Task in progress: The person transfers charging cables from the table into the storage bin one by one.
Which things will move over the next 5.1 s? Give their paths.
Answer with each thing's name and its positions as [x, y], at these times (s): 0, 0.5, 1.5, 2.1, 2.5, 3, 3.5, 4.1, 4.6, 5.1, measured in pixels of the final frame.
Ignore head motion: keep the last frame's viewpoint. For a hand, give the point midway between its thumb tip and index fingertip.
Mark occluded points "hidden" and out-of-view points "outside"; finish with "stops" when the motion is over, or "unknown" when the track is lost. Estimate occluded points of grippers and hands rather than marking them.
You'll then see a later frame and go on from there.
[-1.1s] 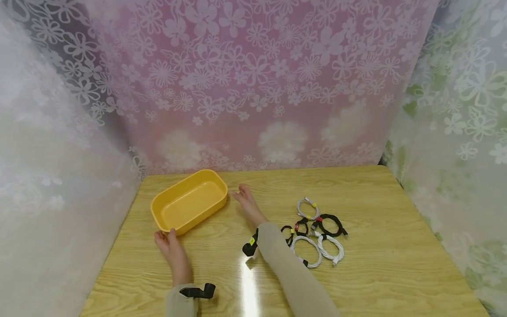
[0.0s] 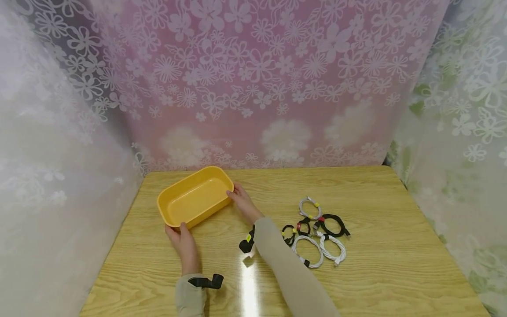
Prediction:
yellow plastic storage bin: [196, 197] [207, 196] [233, 198] [244, 201] stops
left hand: [179, 219] [187, 216] [211, 211] [221, 213] [221, 213] [220, 214] [207, 202] [216, 196] [217, 201] [218, 201]
right hand: [235, 187] [246, 190] [272, 204] [283, 210] [284, 211] [293, 210] [315, 195] [319, 196] [317, 199] [316, 201]

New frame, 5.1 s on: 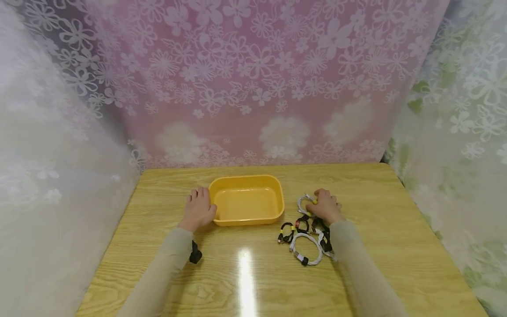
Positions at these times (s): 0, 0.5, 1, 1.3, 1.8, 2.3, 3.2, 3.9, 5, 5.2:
coiled light gray cable with yellow tie: [307, 205] [307, 205] [306, 204] [307, 202] [303, 196] [294, 192] [264, 189] [246, 192] [227, 197] [225, 197]
right hand: [315, 199] [317, 202] [317, 201] [318, 198] [314, 192] [305, 188] [276, 187] [258, 189] [240, 194] [238, 196]

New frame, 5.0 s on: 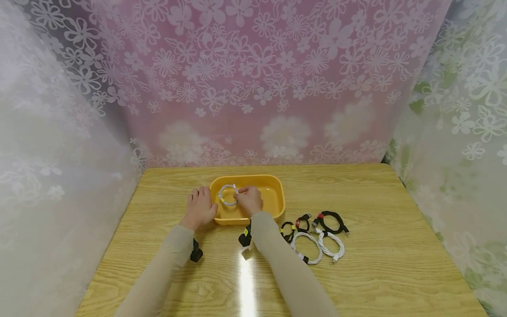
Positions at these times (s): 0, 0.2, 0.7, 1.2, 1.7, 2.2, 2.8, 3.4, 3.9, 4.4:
right hand: [241, 193] [239, 195] [239, 196] [238, 195] [238, 192] [240, 189] [237, 185] [244, 184] [261, 184] [279, 186]

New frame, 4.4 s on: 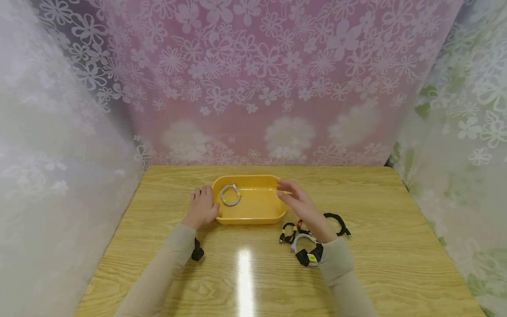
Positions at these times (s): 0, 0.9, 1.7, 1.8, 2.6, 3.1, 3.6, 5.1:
small coiled black cable with red tie: [303, 226] [303, 226] [305, 224] [305, 224] [305, 224] [304, 224] [302, 222] [284, 207]
right hand: [282, 187] [304, 206] [304, 221] [304, 221] [306, 220] [306, 217] [305, 215] [292, 200]

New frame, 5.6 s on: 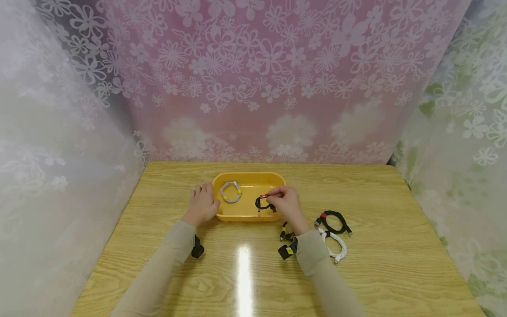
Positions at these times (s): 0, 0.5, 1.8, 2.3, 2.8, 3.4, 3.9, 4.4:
small coiled black cable with red tie: [265, 203] [255, 207] [236, 206] [227, 208] stops
right hand: [272, 197] [263, 201] [243, 200] [231, 205] [229, 206] [229, 209] [227, 210] [227, 205]

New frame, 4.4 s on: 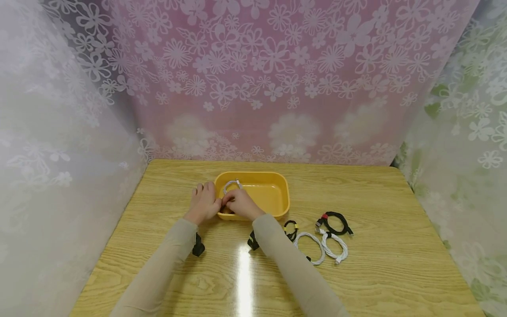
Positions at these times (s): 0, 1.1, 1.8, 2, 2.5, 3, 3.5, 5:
right hand: [230, 204] [240, 190] [240, 192] [239, 191] [246, 185] [253, 184] [263, 186] [308, 224]

